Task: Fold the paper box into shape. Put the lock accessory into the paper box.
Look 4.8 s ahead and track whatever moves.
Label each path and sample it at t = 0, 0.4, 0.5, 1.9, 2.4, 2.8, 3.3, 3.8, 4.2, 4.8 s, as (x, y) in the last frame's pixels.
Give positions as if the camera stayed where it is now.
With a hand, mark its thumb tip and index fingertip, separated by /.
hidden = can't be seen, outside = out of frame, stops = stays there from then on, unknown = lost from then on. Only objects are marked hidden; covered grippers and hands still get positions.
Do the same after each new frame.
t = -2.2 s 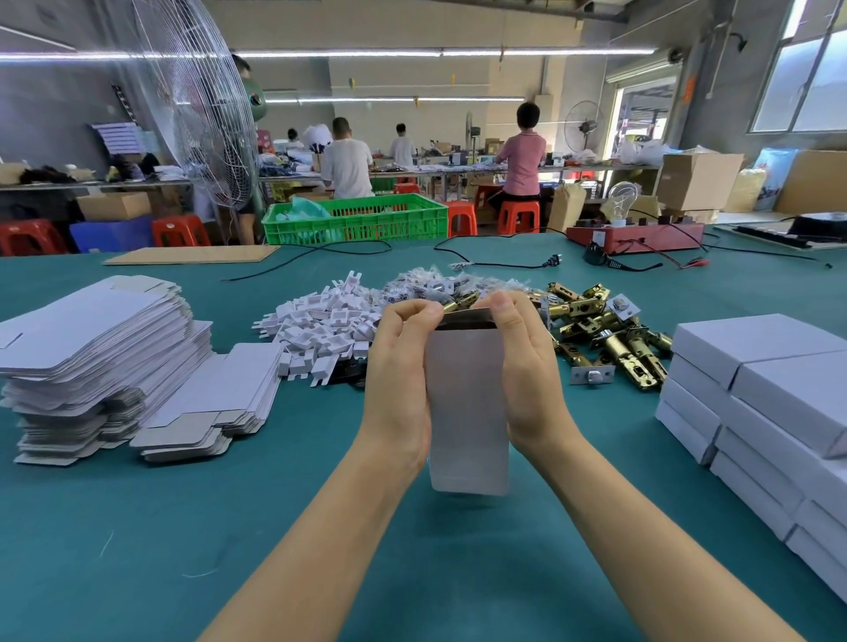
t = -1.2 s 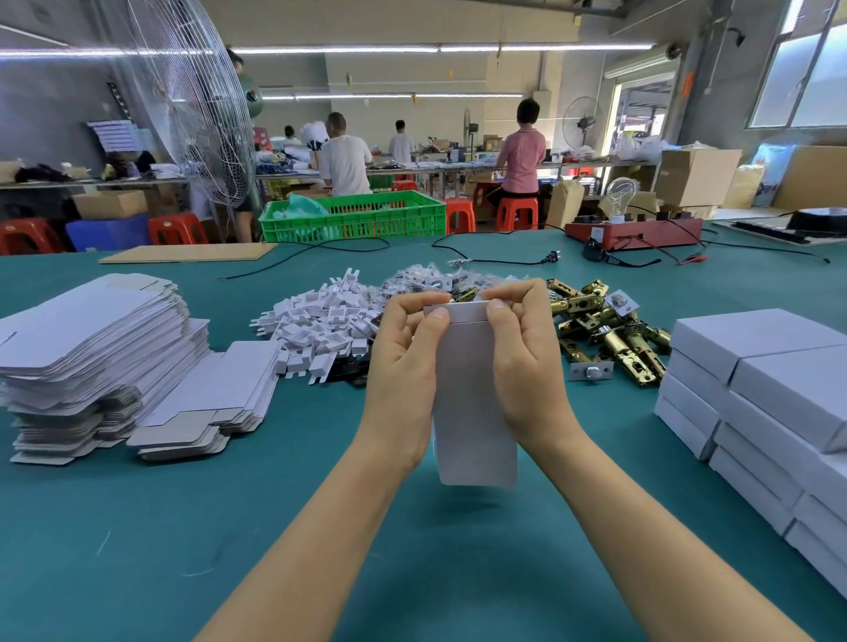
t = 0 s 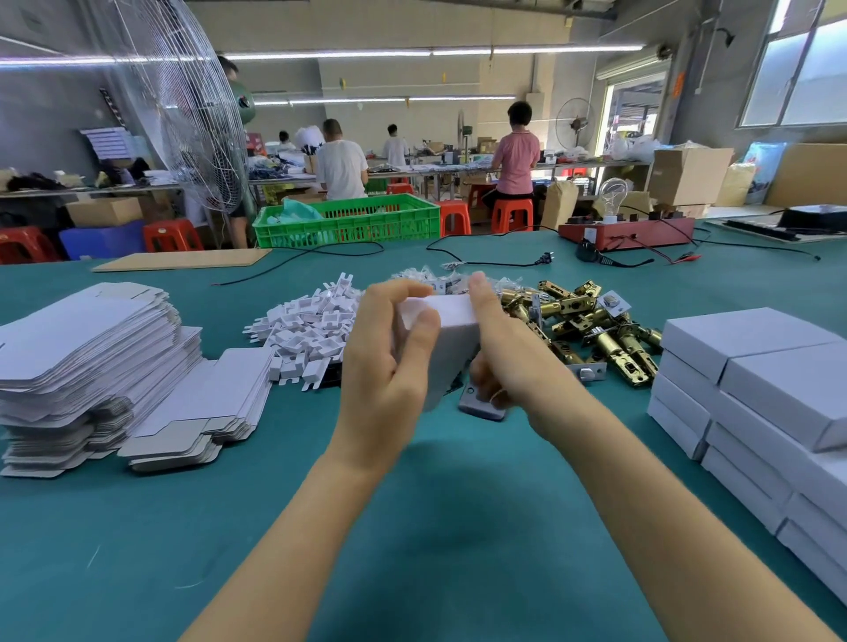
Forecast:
white paper box: (441, 344) (448, 330) (441, 349) (444, 393) (445, 392) (443, 392) (446, 393) (453, 395) (454, 396) (441, 391)
brass door latch: hidden hidden hidden hidden hidden (568, 301) (472, 297) (461, 340) hidden hidden
left hand: (431, 309)/(436, 295) (447, 345)/(401, 317) (454, 365)/(431, 338) (457, 403)/(450, 367) (459, 403)/(450, 371) (460, 403)/(451, 369) (462, 404)/(455, 368) (468, 408)/(461, 371) (466, 409)/(463, 376) (454, 402)/(447, 373)
right hand: (467, 279)/(458, 359) (475, 364)/(458, 335) (475, 387)/(457, 359) (617, 359)/(635, 344) (601, 359)/(618, 355) (573, 298)/(578, 304) (495, 247)/(507, 266) (442, 302)/(471, 278) (444, 327)/(470, 310) (501, 361)/(503, 364)

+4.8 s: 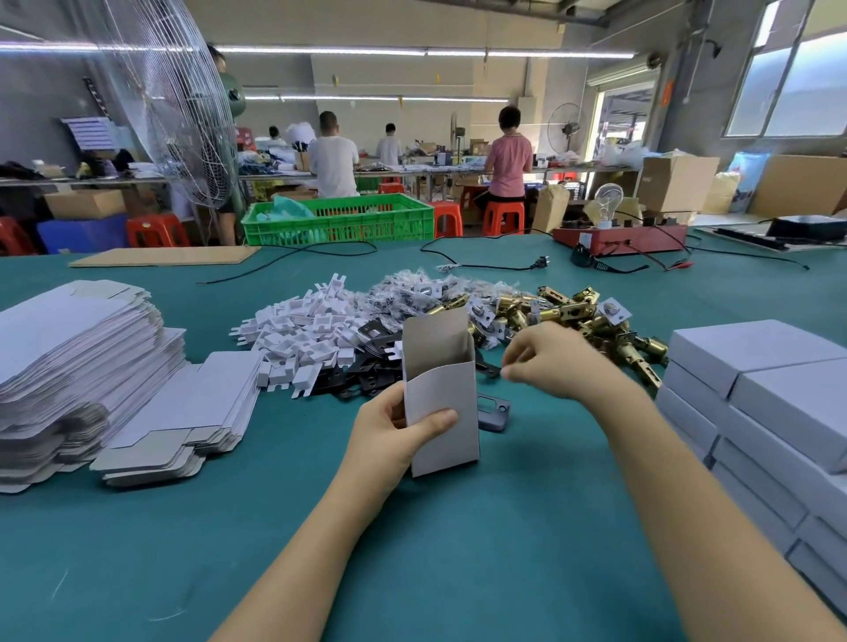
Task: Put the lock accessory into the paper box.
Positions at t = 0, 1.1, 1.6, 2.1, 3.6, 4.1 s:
white plastic insert: hidden hidden hidden (383, 272) (470, 362) (465, 370)
right hand: (502, 370)/(504, 374) (305, 382)/(277, 362) (308, 392)/(294, 384) (388, 262)/(408, 256) (464, 348)/(460, 348) (466, 360)/(458, 360)

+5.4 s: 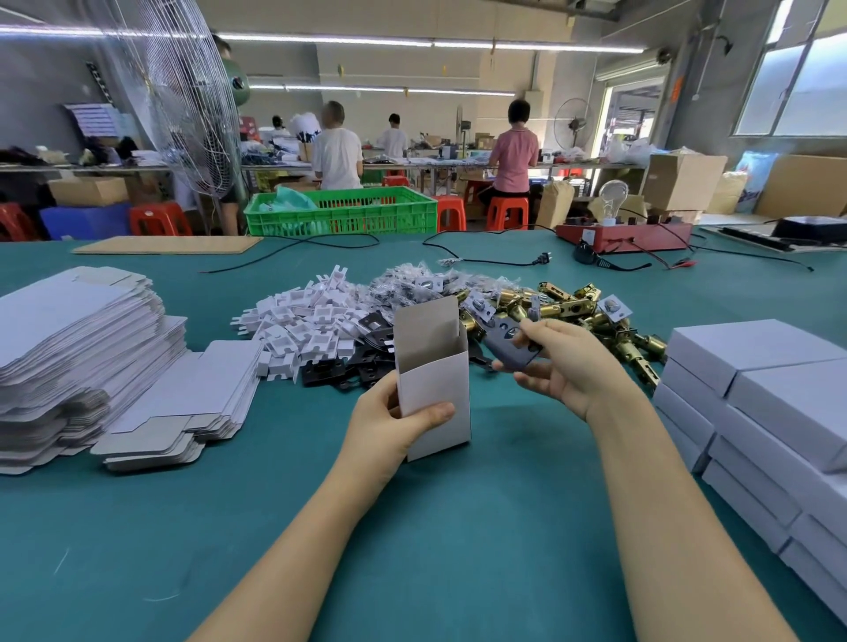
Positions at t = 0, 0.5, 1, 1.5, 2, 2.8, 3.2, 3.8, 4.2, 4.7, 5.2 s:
white paper box: (433, 389) (434, 389) (441, 392) (437, 392) (438, 394) (385, 367) (397, 367) (401, 367) (434, 389) stops
black strike plate: (510, 343) (515, 330) (528, 276) (439, 331) (439, 350) hidden hidden hidden hidden hidden hidden
small clear bag of screws: hidden hidden hidden hidden hidden hidden hidden hidden (516, 300) (453, 336) (436, 361)
left hand: (450, 408)/(437, 373) (450, 408)/(439, 372) (455, 413)/(451, 374) (455, 411)/(448, 376) (459, 414)/(451, 377) (408, 378)/(392, 361) (418, 385)/(403, 361) (421, 386)/(407, 363) (449, 409)/(440, 378) (458, 415)/(453, 379) (455, 411)/(451, 378)
right hand: (516, 326)/(517, 340) (523, 319)/(508, 295) (533, 253)/(528, 254) (452, 317)/(434, 309) (454, 331)/(429, 326) (553, 274)/(543, 283) (508, 329)/(495, 328) (504, 335)/(498, 336) (545, 292)/(538, 290) (458, 301)/(442, 304) (465, 286)/(463, 293)

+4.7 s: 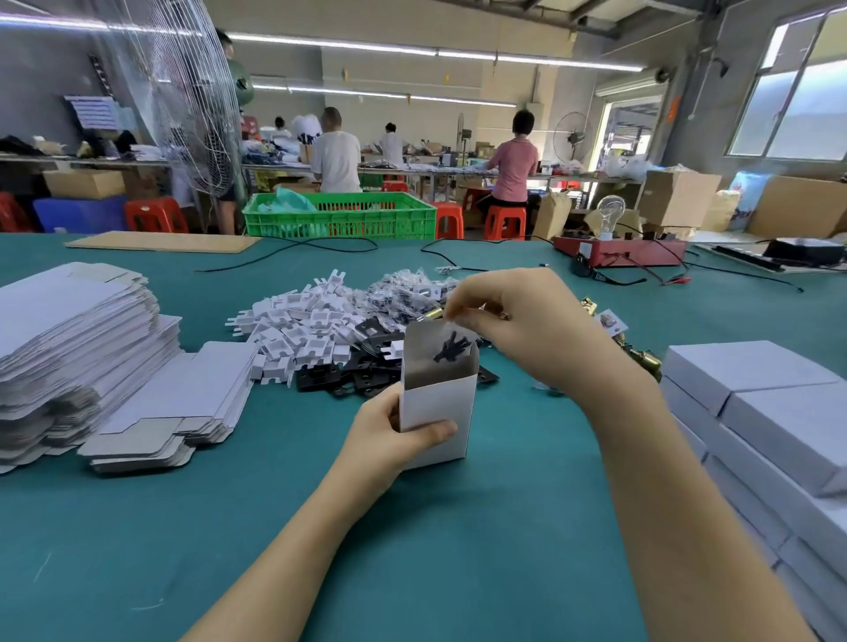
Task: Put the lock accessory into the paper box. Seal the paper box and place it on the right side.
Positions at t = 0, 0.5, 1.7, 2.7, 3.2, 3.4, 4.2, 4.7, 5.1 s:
white paper box: (438, 402) (436, 401) (457, 428) (458, 434) (455, 431) (458, 432) (458, 434) (451, 422) (427, 424)
small clear bag of screws: (451, 347) (433, 371) hidden hidden hidden hidden hidden hidden hidden
left hand: (454, 426)/(450, 390) (451, 422)/(448, 388) (435, 374)/(461, 351) (437, 376)/(460, 377) (452, 382)/(457, 370) (450, 380)/(456, 364) (438, 391)/(453, 385) (438, 390)/(426, 350) (416, 386)/(436, 394)
right hand: (458, 313)/(442, 315) (465, 298)/(463, 305) (478, 368)/(445, 365) (492, 357)/(471, 388) (492, 374)/(490, 366) (492, 371)/(485, 357) (487, 385)/(484, 379) (447, 394)/(471, 351) (422, 490)/(433, 388)

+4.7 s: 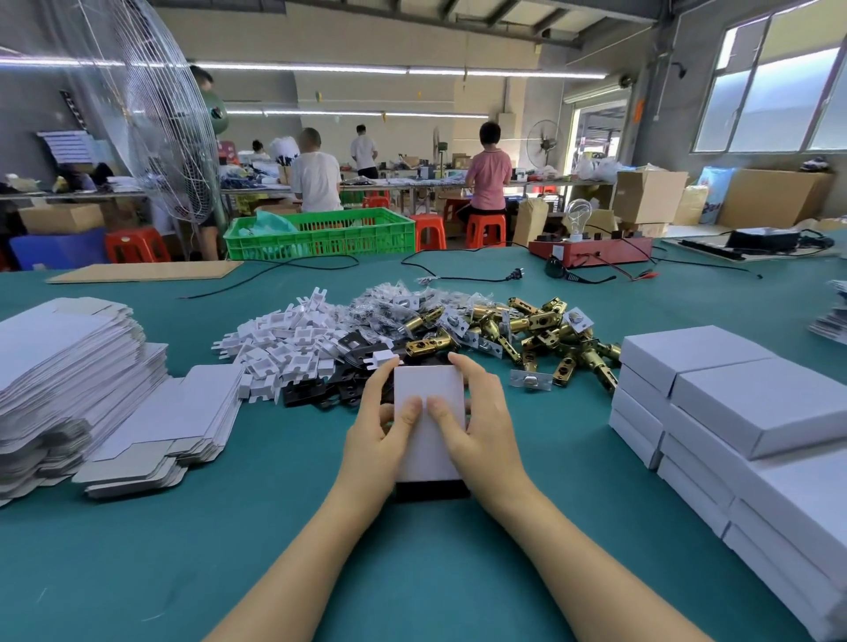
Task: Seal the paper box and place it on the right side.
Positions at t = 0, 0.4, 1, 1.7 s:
white paper box: (429, 422) (406, 426) outside outside
left hand: (415, 394)/(402, 356) (394, 391)/(414, 398) (379, 376)/(412, 399) (379, 375)/(411, 398)
right hand: (423, 397)/(444, 355) (403, 486)/(410, 392) (793, 437)/outside (777, 529)/outside

